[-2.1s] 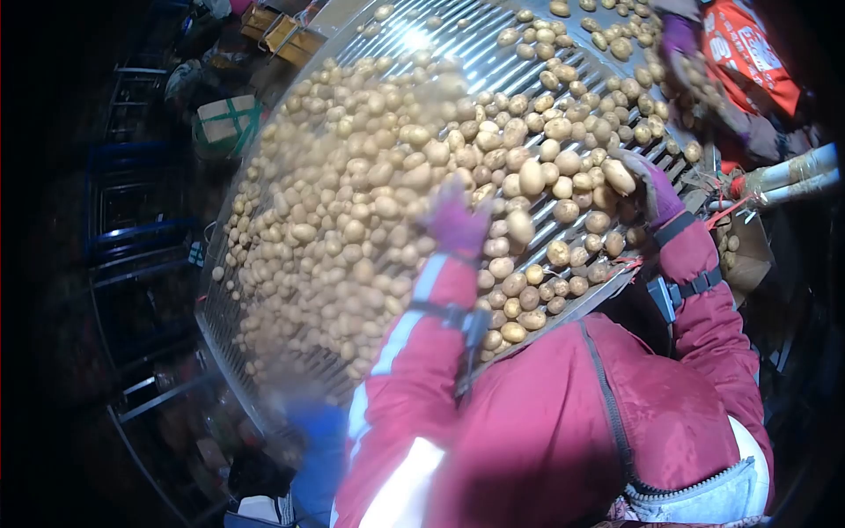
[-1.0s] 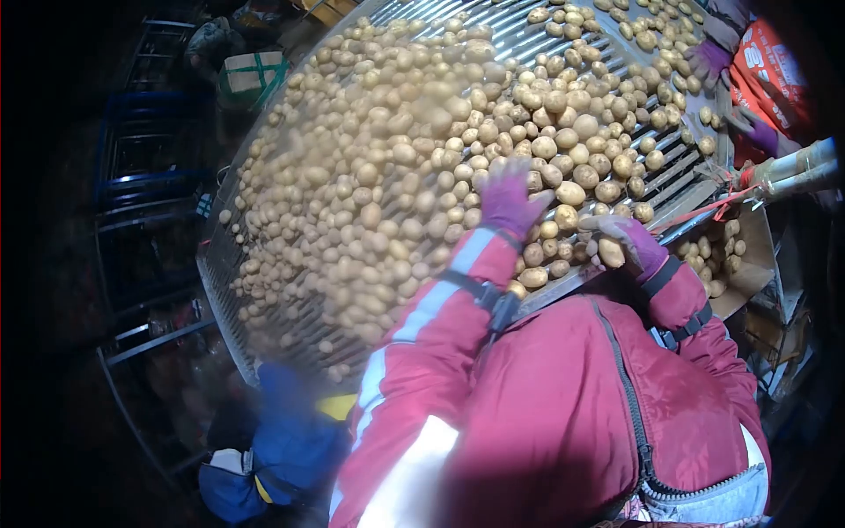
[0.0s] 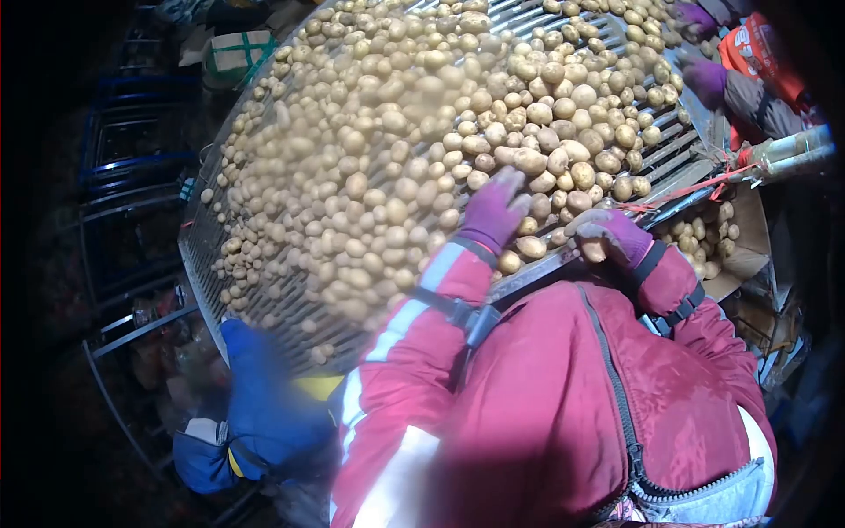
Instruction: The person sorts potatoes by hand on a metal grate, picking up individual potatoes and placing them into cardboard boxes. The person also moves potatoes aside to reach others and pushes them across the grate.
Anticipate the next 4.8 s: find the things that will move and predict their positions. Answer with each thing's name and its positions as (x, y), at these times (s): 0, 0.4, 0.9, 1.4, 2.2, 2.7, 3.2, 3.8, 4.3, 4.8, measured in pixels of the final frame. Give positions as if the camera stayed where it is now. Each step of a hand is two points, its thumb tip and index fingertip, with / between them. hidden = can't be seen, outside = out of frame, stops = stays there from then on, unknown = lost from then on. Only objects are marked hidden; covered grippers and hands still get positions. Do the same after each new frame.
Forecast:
oval yellow potato: (593, 248) (590, 246) (584, 244) (623, 289) (621, 277) (631, 286) (638, 325) (650, 365) (652, 394) (697, 377)
round tan potato: hidden hidden hidden hidden hidden hidden (675, 235) (734, 348) (746, 451) hidden
left hand: (530, 205)/(521, 176) (468, 176)/(472, 159) (452, 162)/(454, 132) (491, 140)/(494, 117) (492, 137)/(482, 111) (499, 148)/(501, 129) (677, 241)/(677, 217) (736, 356)/(736, 348) (748, 415)/(757, 417) (725, 306)/(725, 295)
right hand: (582, 235)/(573, 235) (583, 233)/(565, 227) (574, 224)/(557, 223) (619, 258)/(601, 260) (616, 250)/(601, 250) (626, 264)/(610, 256) (640, 321)/(641, 300) (661, 355)/(661, 345) (666, 391)/(662, 376) (711, 375)/(704, 357)

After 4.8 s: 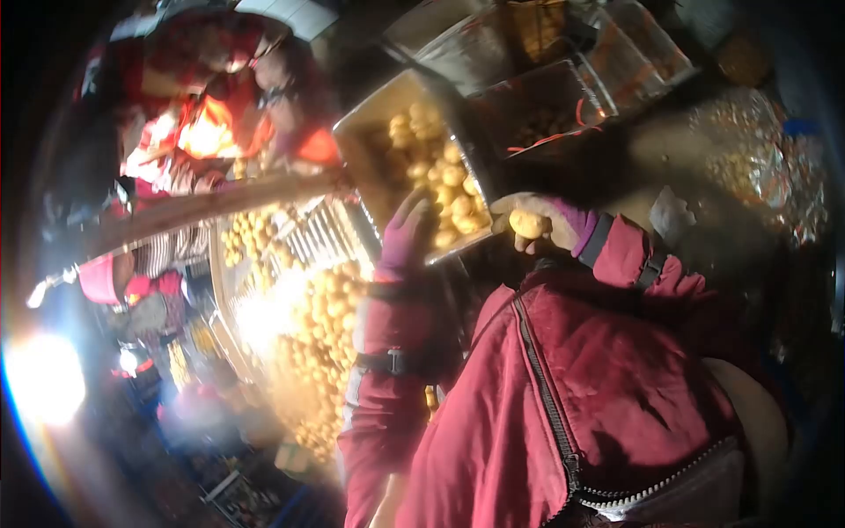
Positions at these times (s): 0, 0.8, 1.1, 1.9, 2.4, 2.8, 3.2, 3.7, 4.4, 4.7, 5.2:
oval yellow potato: (527, 223) (387, 265) (360, 338) (377, 349) (381, 357) (381, 363) (390, 369) hidden hidden hidden hidden
large elongated potato: (362, 357) (362, 357) (362, 357) (362, 357) (362, 357) (362, 357) (362, 357) (362, 357) (353, 360) (347, 371) (378, 363)
left hand: (425, 206)/(427, 191) (372, 395)/(367, 384) (371, 354)/(347, 343) (376, 354)/(360, 335) (399, 361)/(355, 344) (383, 377)/(355, 348) (383, 368)/(369, 355) (384, 423)/(367, 425) (392, 396)/(374, 396) (372, 420)/(357, 418) (370, 381)/(352, 372)
right hand: (520, 201)/(501, 213) (369, 262)/(373, 265) (351, 336)/(348, 329) (356, 348)/(359, 345) (361, 356)/(362, 354) (363, 360)/(368, 353) (367, 364)/(376, 362) (355, 265)/(349, 257) (354, 371)/(342, 370) (329, 385)/(335, 383) (351, 364)/(361, 370)

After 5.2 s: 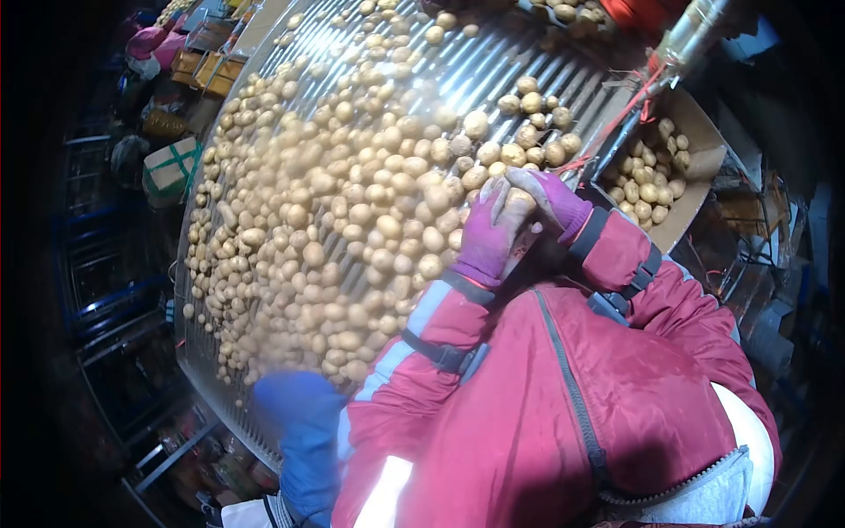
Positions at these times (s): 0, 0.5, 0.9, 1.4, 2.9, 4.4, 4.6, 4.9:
large elongated potato: (516, 207) (575, 214) (599, 220) hidden hidden hidden hidden hidden
small oval yellow potato: hidden hidden hidden hidden (457, 201) (450, 211) (452, 214) (431, 231)
large pale oval potato: hidden hidden hidden hidden hidden hidden (258, 224) (317, 207)
left hand: (534, 221)/(515, 185) (574, 212)/(558, 174) (538, 203)/(534, 176) (388, 240)/(363, 233) (361, 122)/(356, 110) (249, 222)/(238, 227) (251, 222)/(248, 217) (294, 214)/(306, 183)
right hand: (511, 174)/(497, 189) (566, 190)/(542, 194) (595, 209)/(575, 198) (616, 156)/(595, 148) (429, 175)/(426, 182) (427, 196)/(425, 200) (428, 195)/(426, 200) (395, 213)/(387, 207)

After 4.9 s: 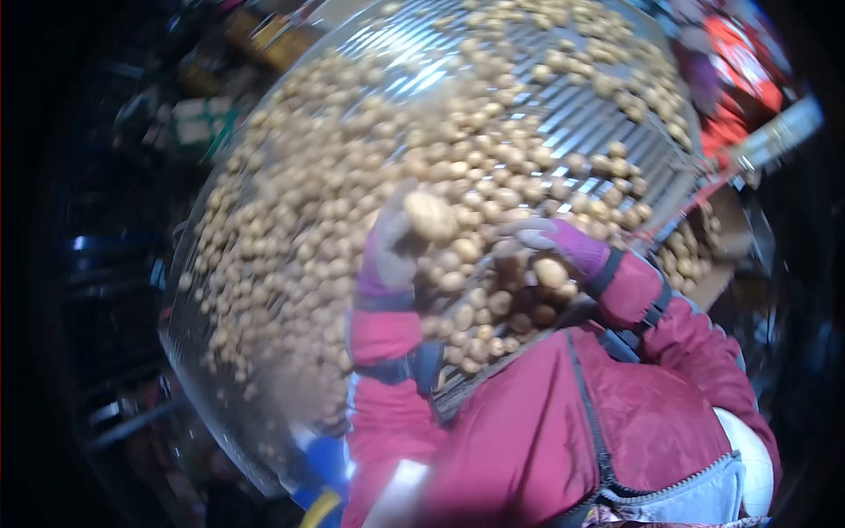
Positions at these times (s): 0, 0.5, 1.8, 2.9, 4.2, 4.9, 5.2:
small oval yellow potato: (549, 273) (689, 324) hidden hidden hidden hidden hidden
large pale oval potato: (429, 215) (692, 285) hidden hidden hidden hidden hidden
round pale potato: hidden hidden hidden (542, 259) (607, 292) (625, 228) hidden
pale yellow potato: hidden hidden hidden (388, 203) (592, 262) hidden hidden
left hand: (405, 215)/(416, 183) (625, 255)/(621, 232) (370, 259)/(345, 251) (412, 208)/(393, 190) (575, 260)/(571, 242) (526, 287)/(503, 263) (469, 278)/(435, 271)
right hand: (520, 247)/(502, 237) (698, 293)/(683, 279) (646, 249)/(634, 237) (533, 232)/(517, 240) (610, 256)/(583, 268) (647, 210)/(618, 202) (600, 258)/(575, 261)

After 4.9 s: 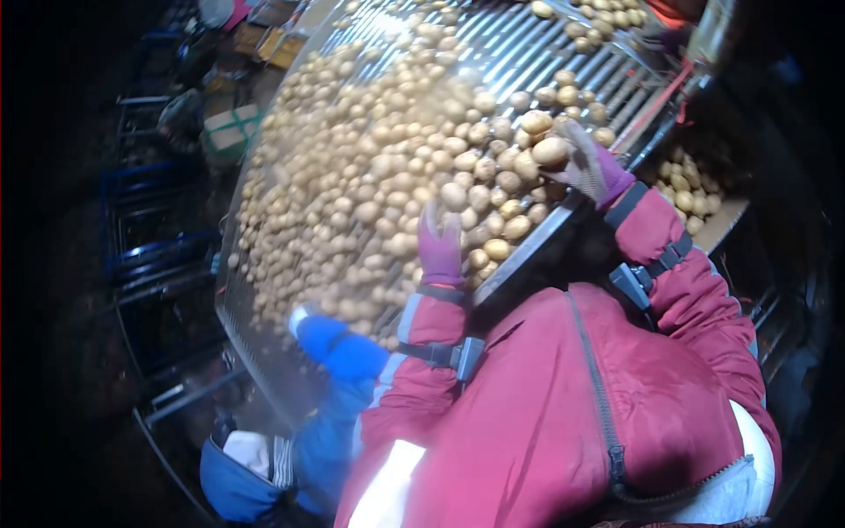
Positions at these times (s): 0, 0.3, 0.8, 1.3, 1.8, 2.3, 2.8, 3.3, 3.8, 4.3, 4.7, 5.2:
left hand: (456, 221)/(434, 202) (427, 222)/(401, 220) (394, 248)/(363, 247) (333, 278)/(321, 280) (322, 272)/(308, 274) (285, 194)/(280, 194) (272, 187)/(267, 186) (286, 183)/(284, 185) (311, 163)/(312, 160) (301, 177)/(290, 173) (317, 166)/(310, 159) (368, 176)/(369, 164)
right hand: (567, 127)/(545, 127) (526, 186)/(512, 194) (467, 199)/(468, 205) (473, 182)/(467, 200) (474, 180)/(472, 200) (467, 178)/(465, 193) (489, 179)/(494, 199) (473, 181)/(478, 197) (468, 172)/(464, 194) stops

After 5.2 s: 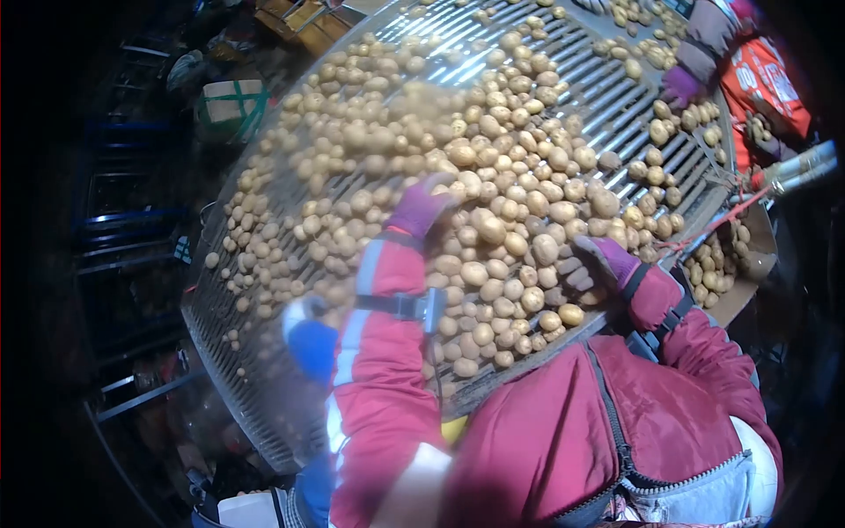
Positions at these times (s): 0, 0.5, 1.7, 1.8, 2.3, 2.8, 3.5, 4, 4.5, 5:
large yellow potato: hidden (524, 254) (757, 361) (765, 361) hidden hidden hidden hidden hidden hidden
open cardboard box of potatoes: (726, 257) (726, 257) (726, 257) (726, 257) (726, 258) (729, 262) (735, 266) (749, 267) (743, 255) (740, 258)
left hand: (448, 208)/(450, 192) (528, 245)/(533, 219) (650, 264)/(660, 239) (652, 266)/(661, 246) (651, 261)/(655, 236) (650, 260)/(655, 237) (653, 264)/(657, 239) (659, 256)/(663, 239) (676, 145)/(663, 129) (618, 152)/(603, 132)
right hand: (576, 241)/(575, 256) (591, 239)/(562, 253) (772, 354)/(763, 343) (777, 354)/(775, 346) (725, 300)/(725, 297) (735, 311)/(730, 310) (727, 322)/(720, 328) (772, 280)/(761, 279) (753, 295)/(749, 298) (764, 282)/(755, 278)

